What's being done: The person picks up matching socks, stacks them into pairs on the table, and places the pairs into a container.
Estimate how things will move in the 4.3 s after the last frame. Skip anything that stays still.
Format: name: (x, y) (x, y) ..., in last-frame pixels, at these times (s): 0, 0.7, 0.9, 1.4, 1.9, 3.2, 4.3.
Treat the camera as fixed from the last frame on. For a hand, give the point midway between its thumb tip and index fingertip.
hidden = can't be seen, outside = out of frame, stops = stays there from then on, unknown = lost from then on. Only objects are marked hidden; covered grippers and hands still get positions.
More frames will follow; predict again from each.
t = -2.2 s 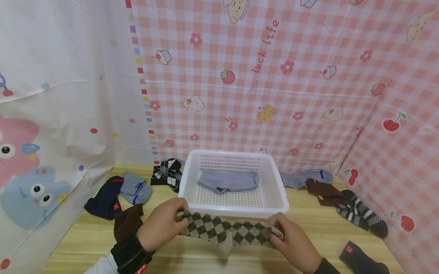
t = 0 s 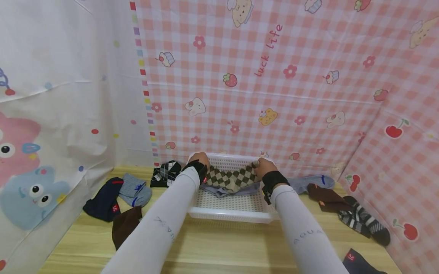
left hand: (205, 165) (211, 163) (214, 169) (216, 180) (214, 181) (176, 160) (177, 188)
right hand: (254, 165) (248, 166) (241, 170) (238, 180) (238, 180) (237, 164) (235, 197)

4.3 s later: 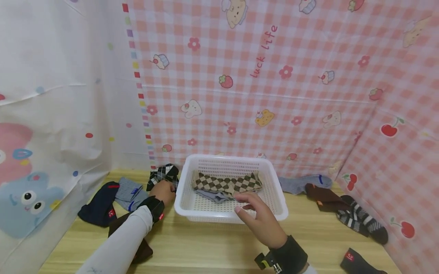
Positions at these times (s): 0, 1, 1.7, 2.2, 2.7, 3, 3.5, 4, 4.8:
black and gray argyle sock: (165, 175) (165, 171) (165, 186) (167, 200) (190, 234) (205, 241) (217, 248) (219, 248) (228, 242)
left hand: (174, 191) (163, 166) (163, 158) (167, 163) (191, 192) (209, 205) (223, 213) (226, 214) (236, 232)
right hand: (232, 199) (230, 208) (230, 210) (227, 211) (229, 207) (226, 206) (224, 212) (226, 214) (242, 204)

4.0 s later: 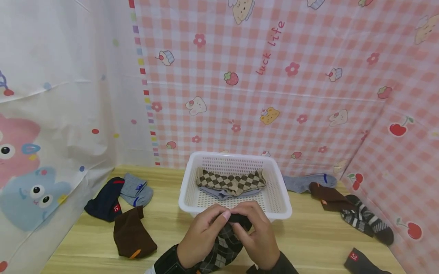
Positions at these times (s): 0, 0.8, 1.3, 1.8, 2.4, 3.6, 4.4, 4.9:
black and gray argyle sock: (224, 245) (233, 240) (242, 235) (255, 230) (260, 222) (223, 254) stops
left hand: (230, 211) (239, 230) (239, 230) (235, 240) (230, 234) (189, 226) (190, 225) (202, 241)
right hand: (230, 212) (246, 202) (262, 195) (280, 190) (292, 189) (265, 236) (261, 232) (244, 250)

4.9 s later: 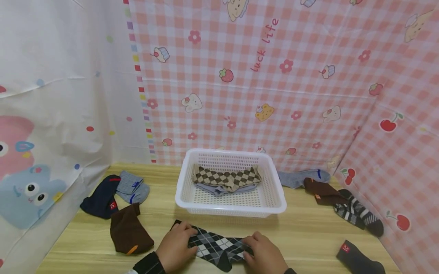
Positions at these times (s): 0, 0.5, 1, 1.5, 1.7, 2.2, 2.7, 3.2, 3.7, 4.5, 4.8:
black and white striped sock: (358, 212) (358, 212) (358, 212) (358, 212) (358, 212) (358, 212) (358, 212) (358, 212) (354, 210) (357, 204) (357, 198)
left hand: (198, 236) (198, 236) (199, 235) (199, 235) (201, 231) (206, 229) stops
right hand: (240, 244) (240, 244) (241, 243) (242, 243) (246, 238) (285, 226) (340, 210) (362, 210) (361, 214) (363, 193) (365, 184)

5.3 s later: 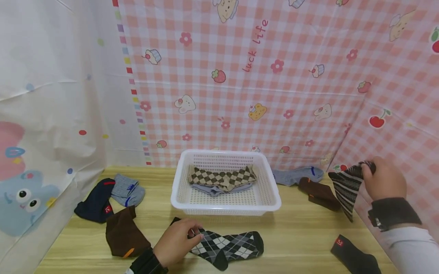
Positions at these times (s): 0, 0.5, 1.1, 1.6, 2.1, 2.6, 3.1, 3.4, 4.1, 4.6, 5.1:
black and white striped sock: (346, 183) (322, 174) (300, 170) (264, 182) (232, 207) (230, 212) (220, 237) (219, 240) (215, 246) stops
left hand: (203, 229) (204, 229) (208, 230) (218, 226) (224, 229) (209, 223) (188, 214) (182, 216) (175, 224) stops
right hand: (358, 162) (348, 148) (328, 137) (295, 144) (257, 166) (251, 176) (255, 200) (254, 216) (247, 243) (251, 243) (255, 237)

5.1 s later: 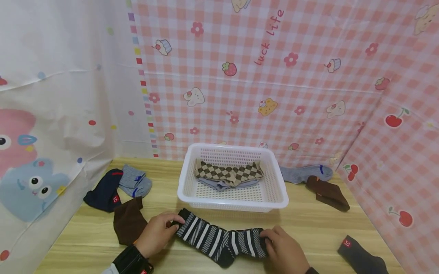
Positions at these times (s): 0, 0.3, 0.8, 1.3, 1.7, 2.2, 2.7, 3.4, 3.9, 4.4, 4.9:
black and white striped sock: (222, 243) (223, 242) (223, 241) (221, 242) (225, 243) (225, 241) (225, 241) (224, 249) (224, 251) (227, 237) (231, 212)
left hand: (183, 220) (183, 218) (185, 220) (210, 221) (215, 228) (202, 227) (198, 217) (188, 226) (185, 228) (184, 218) (187, 193)
right hand: (260, 234) (261, 230) (257, 233) (233, 229) (234, 238) (244, 236) (254, 223) (258, 237) (260, 240) (265, 228) (270, 203)

